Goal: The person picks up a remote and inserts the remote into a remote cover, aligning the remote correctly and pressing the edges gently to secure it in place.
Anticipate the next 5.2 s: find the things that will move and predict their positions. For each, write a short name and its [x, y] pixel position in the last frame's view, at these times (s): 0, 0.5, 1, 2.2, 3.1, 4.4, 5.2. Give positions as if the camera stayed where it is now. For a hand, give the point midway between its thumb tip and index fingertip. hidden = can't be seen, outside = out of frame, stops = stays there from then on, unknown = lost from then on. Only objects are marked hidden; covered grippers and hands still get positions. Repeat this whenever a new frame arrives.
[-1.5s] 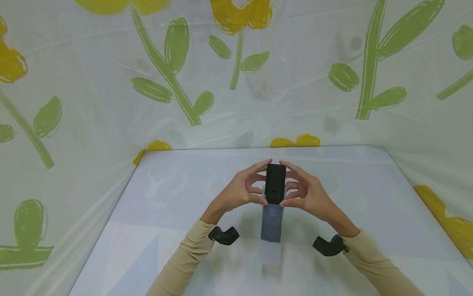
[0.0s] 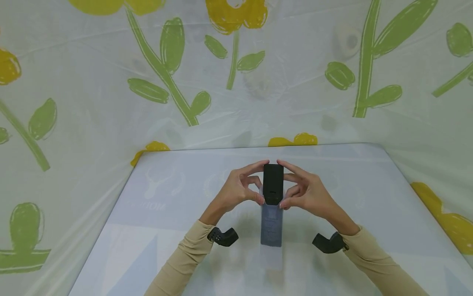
left hand: [266, 182] [266, 181] [266, 180] [266, 183] [266, 182] [264, 191] [262, 198]

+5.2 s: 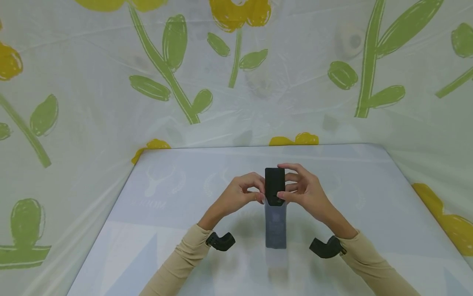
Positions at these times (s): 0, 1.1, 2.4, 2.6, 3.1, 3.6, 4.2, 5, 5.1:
black remote control: [276, 207] [273, 206] [272, 204] [272, 204] [268, 202] [270, 199] [283, 204] [277, 208] [270, 201]
translucent remote cover: [276, 234] [272, 231] [273, 228] [272, 228] [267, 223] [272, 223] [285, 233] [275, 232] [264, 223]
left hand: [264, 197] [271, 178] [270, 178] [270, 178] [271, 179] [267, 169] [273, 194] [270, 187] [268, 184]
right hand: [277, 181] [278, 185] [282, 201] [281, 198] [280, 190] [279, 182] [283, 168] [279, 179] [283, 177]

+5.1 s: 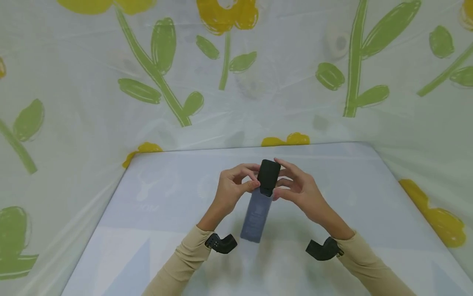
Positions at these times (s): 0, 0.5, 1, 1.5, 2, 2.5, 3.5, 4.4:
black remote control: [261, 201] [259, 203] [262, 208] [264, 210] [267, 199] [254, 195] [257, 208] [262, 218]
translucent remote cover: [255, 222] [251, 223] [259, 233] [259, 227] [269, 220] [251, 207] [256, 220] [259, 227]
left hand: [258, 184] [258, 172] [265, 177] [273, 182] [264, 170] [265, 175] [259, 175] [263, 181]
right hand: [273, 177] [274, 195] [275, 201] [280, 191] [273, 181] [271, 182] [268, 200] [278, 196]

